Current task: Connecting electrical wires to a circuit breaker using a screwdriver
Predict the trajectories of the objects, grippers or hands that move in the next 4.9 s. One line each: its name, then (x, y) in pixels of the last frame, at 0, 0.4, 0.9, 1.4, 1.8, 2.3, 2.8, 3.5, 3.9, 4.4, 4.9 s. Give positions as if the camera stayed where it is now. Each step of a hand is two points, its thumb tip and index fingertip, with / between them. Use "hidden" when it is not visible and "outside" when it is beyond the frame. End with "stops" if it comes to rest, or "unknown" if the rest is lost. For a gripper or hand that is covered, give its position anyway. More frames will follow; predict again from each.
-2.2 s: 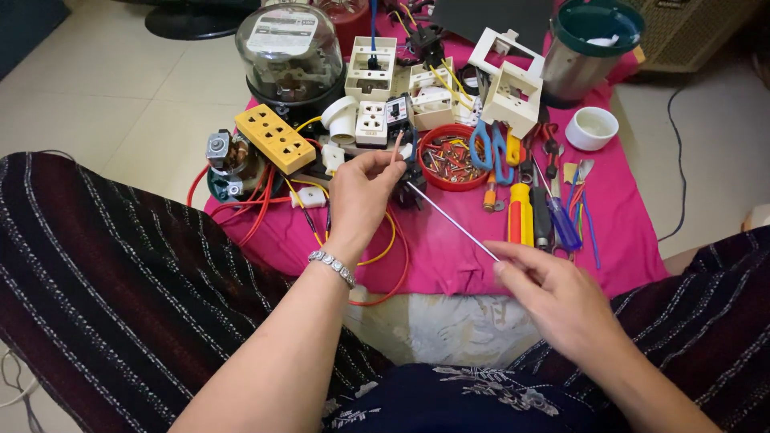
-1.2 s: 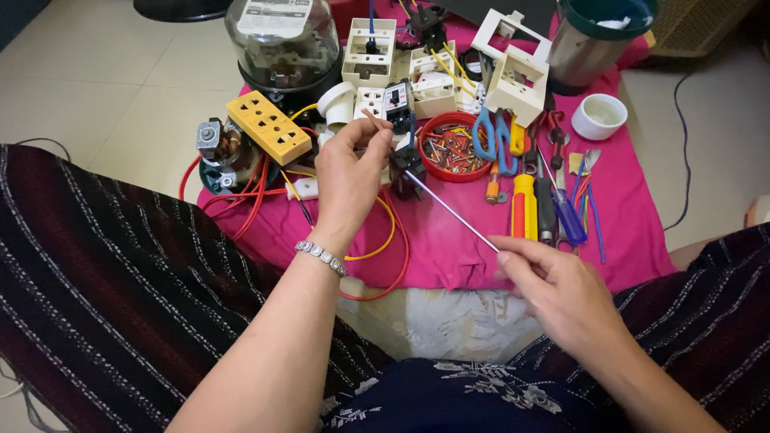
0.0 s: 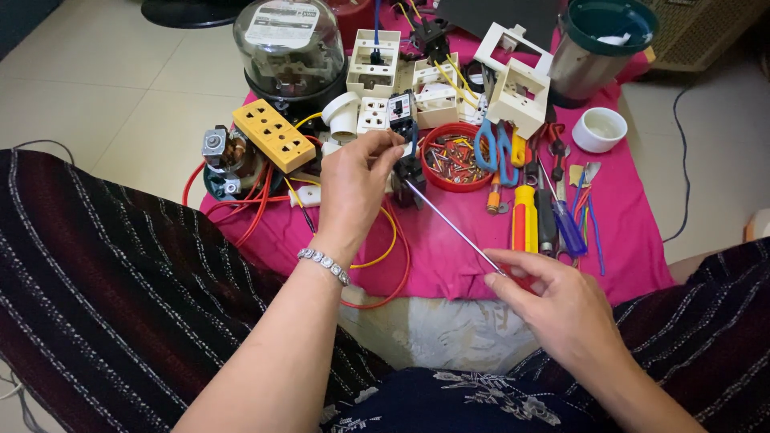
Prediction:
long red-handled screwdriver: (479, 250) (479, 250) (477, 250) (477, 251) (474, 253) (466, 252) (483, 241) (445, 163) (446, 164) (450, 163) (443, 163)
short light-brown wire: (395, 143) (396, 143) (397, 139) (395, 142) (395, 140) (398, 146) (380, 137) (375, 143) (383, 150) (388, 151) (373, 151)
left hand: (398, 154)/(399, 145) (398, 156)/(399, 142) (398, 155)/(397, 147) (398, 160)/(397, 146) (396, 157)/(396, 143) (394, 162)/(395, 151) (389, 153)/(389, 144) (372, 144)/(378, 130) (380, 150)/(383, 144) (390, 160)/(393, 150) (378, 163)/(376, 157)
right hand: (492, 284)/(493, 264) (492, 284)/(493, 264) (492, 280)/(490, 264) (500, 280)/(487, 264) (496, 280)/(483, 265) (489, 282)/(475, 265) (502, 273)/(484, 274) (414, 208)/(424, 184) (415, 209)/(430, 183) (417, 207)/(434, 184) (408, 213)/(426, 187)

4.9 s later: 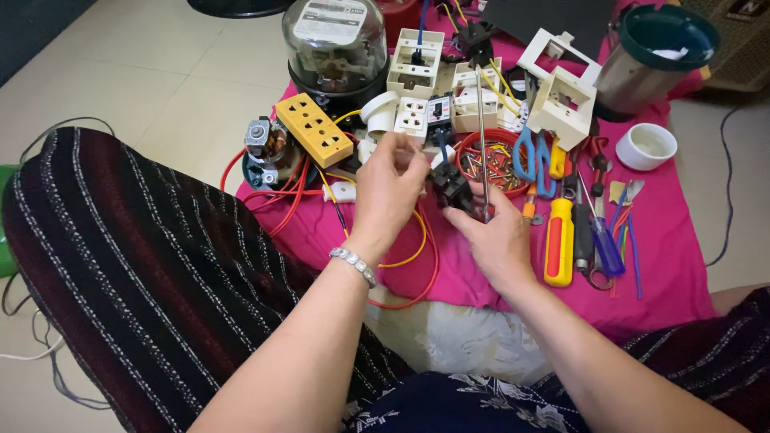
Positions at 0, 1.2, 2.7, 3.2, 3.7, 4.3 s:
long red-handled screwdriver: (484, 166) (486, 165) (512, 251) (512, 260) stops
short light-brown wire: (416, 149) (428, 167) (436, 136) (440, 142) stops
left hand: (420, 162)/(418, 155) (452, 175)/(443, 159) (433, 163)/(441, 157) (436, 169)/(442, 161) (438, 171)/(446, 162) (442, 155)/(450, 149)
right hand: (443, 214)/(463, 189) (442, 208)/(462, 191) (533, 277)/(518, 258) (527, 284)/(510, 265) (527, 298)/(523, 266) (528, 298)/(516, 268)

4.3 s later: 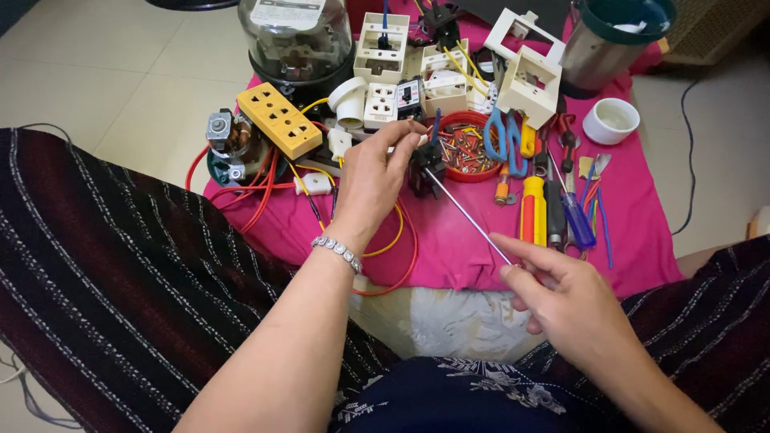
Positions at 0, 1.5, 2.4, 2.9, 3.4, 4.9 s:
left hand: (415, 139)/(422, 134) (419, 154)/(419, 142) (424, 157)/(428, 145) (424, 158)/(429, 148) (421, 157)/(427, 146) (431, 152)/(425, 145)
right hand: (506, 275)/(494, 248) (485, 279)/(484, 242) (504, 270)/(483, 240) (484, 278)/(478, 269) (486, 267)/(460, 281) (492, 262)/(475, 281)

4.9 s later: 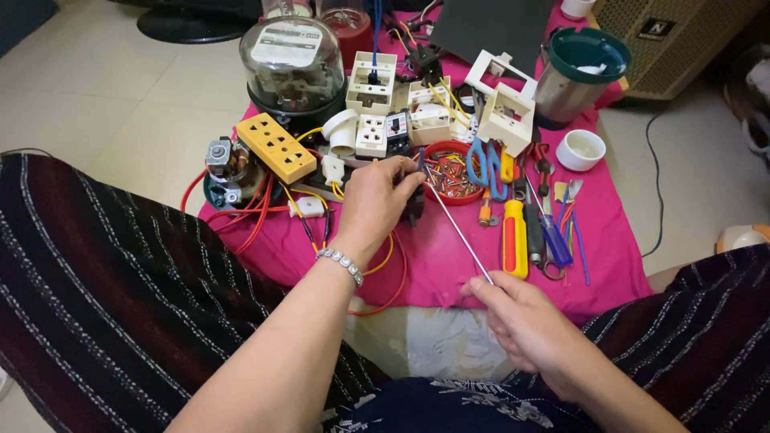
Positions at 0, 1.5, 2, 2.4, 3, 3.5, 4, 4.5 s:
long red-handled screwdriver: (479, 265) (469, 177) (462, 202) (478, 196) (467, 240) (466, 248) (466, 250) (458, 253)
black circuit breaker: (415, 196) (428, 178) (440, 193) (452, 192) (395, 175) (399, 173) stops
short light-brown wire: (411, 162) (367, 168) (440, 146) (462, 142) (411, 129) (422, 130) (433, 134) (432, 134)
left hand: (418, 177)/(413, 171) (416, 160)/(402, 156) (429, 168)/(426, 172) (436, 182)/(442, 177) (374, 171)/(389, 177) (373, 172)/(391, 169) (378, 162)/(392, 149) (380, 165)/(390, 153)
right hand: (477, 280)/(462, 298) (469, 182)/(457, 197) (451, 187)/(452, 204) (448, 191)/(459, 199) (481, 268)/(469, 239) (482, 275)/(472, 255) (488, 260)/(464, 259) (467, 273)/(450, 253)

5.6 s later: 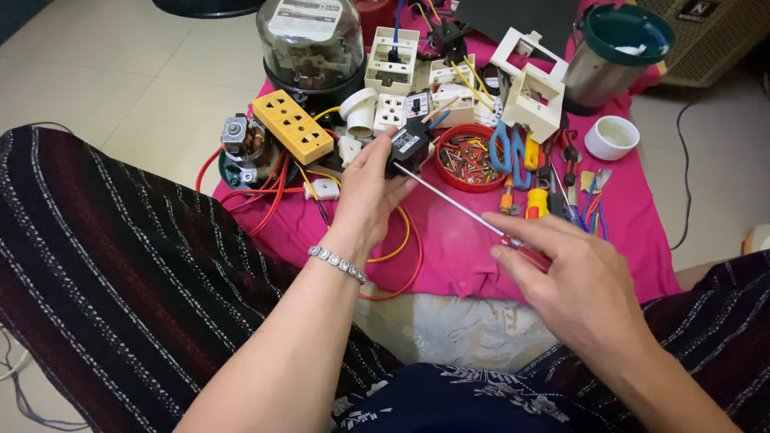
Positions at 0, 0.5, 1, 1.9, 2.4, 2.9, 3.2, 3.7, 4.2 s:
long red-handled screwdriver: (484, 223) (484, 222) (487, 215) (492, 211) (491, 204) (483, 216) (481, 226) (481, 227) (473, 213)
black circuit breaker: (408, 147) (409, 144) (408, 145) (408, 146) (398, 140) (399, 136) (405, 136) (404, 138) (396, 131)
short light-brown wire: (439, 109) (441, 107) (438, 106) (437, 109) (420, 104) (422, 92) (437, 93) (432, 98) (424, 84)
left hand: (385, 140)/(398, 127) (387, 138)/(399, 124) (384, 138)/(396, 125) (385, 139)/(396, 125) (365, 134)/(387, 138) (369, 130)/(390, 135) (378, 128)/(398, 126) (377, 131)/(396, 137) (368, 127)/(384, 128)
right hand: (503, 258)/(495, 223) (500, 247)/(492, 220) (507, 256)/(499, 217) (518, 250)/(506, 215) (524, 242)/(511, 211) (511, 246)/(499, 223) (511, 235)/(482, 230) (495, 254)/(486, 227) (497, 244)/(478, 212)

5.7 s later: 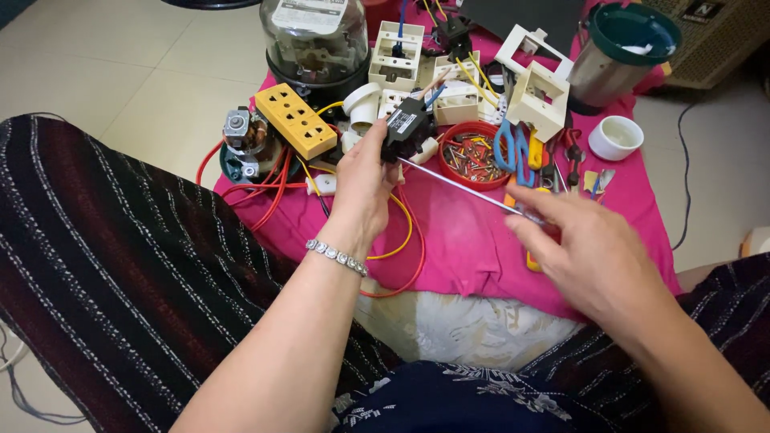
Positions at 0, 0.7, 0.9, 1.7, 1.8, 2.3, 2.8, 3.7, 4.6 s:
long red-handled screwdriver: (493, 201) (491, 208) (495, 208) (484, 190) (485, 189) (496, 150) (484, 165) stops
black circuit breaker: (407, 130) (408, 133) (407, 134) (404, 124) (396, 120) (417, 103) (429, 128) (424, 131) (420, 132)
short light-brown wire: (436, 84) (437, 90) (437, 91) (425, 72) (422, 69) (405, 50) hidden hidden (402, 91)
loose blue wire piece: hidden hidden hidden hidden hidden (612, 242) (612, 242) (596, 226) (609, 180)
left hand: (377, 123)/(396, 126) (381, 125)/(400, 128) (380, 126)/(397, 130) (370, 124)/(391, 132) (364, 122)/(384, 130) (392, 110)/(406, 115) (406, 128)/(436, 132) (404, 133)/(426, 132) (399, 130)/(425, 134)
right hand: (517, 224)/(515, 196) (509, 230)/(507, 214) (511, 239)/(503, 205) (511, 224)/(502, 193) (512, 219)/(504, 200) (490, 192)/(505, 152) (611, 209)/(629, 219) (598, 205)/(601, 216) (593, 180)/(598, 188)

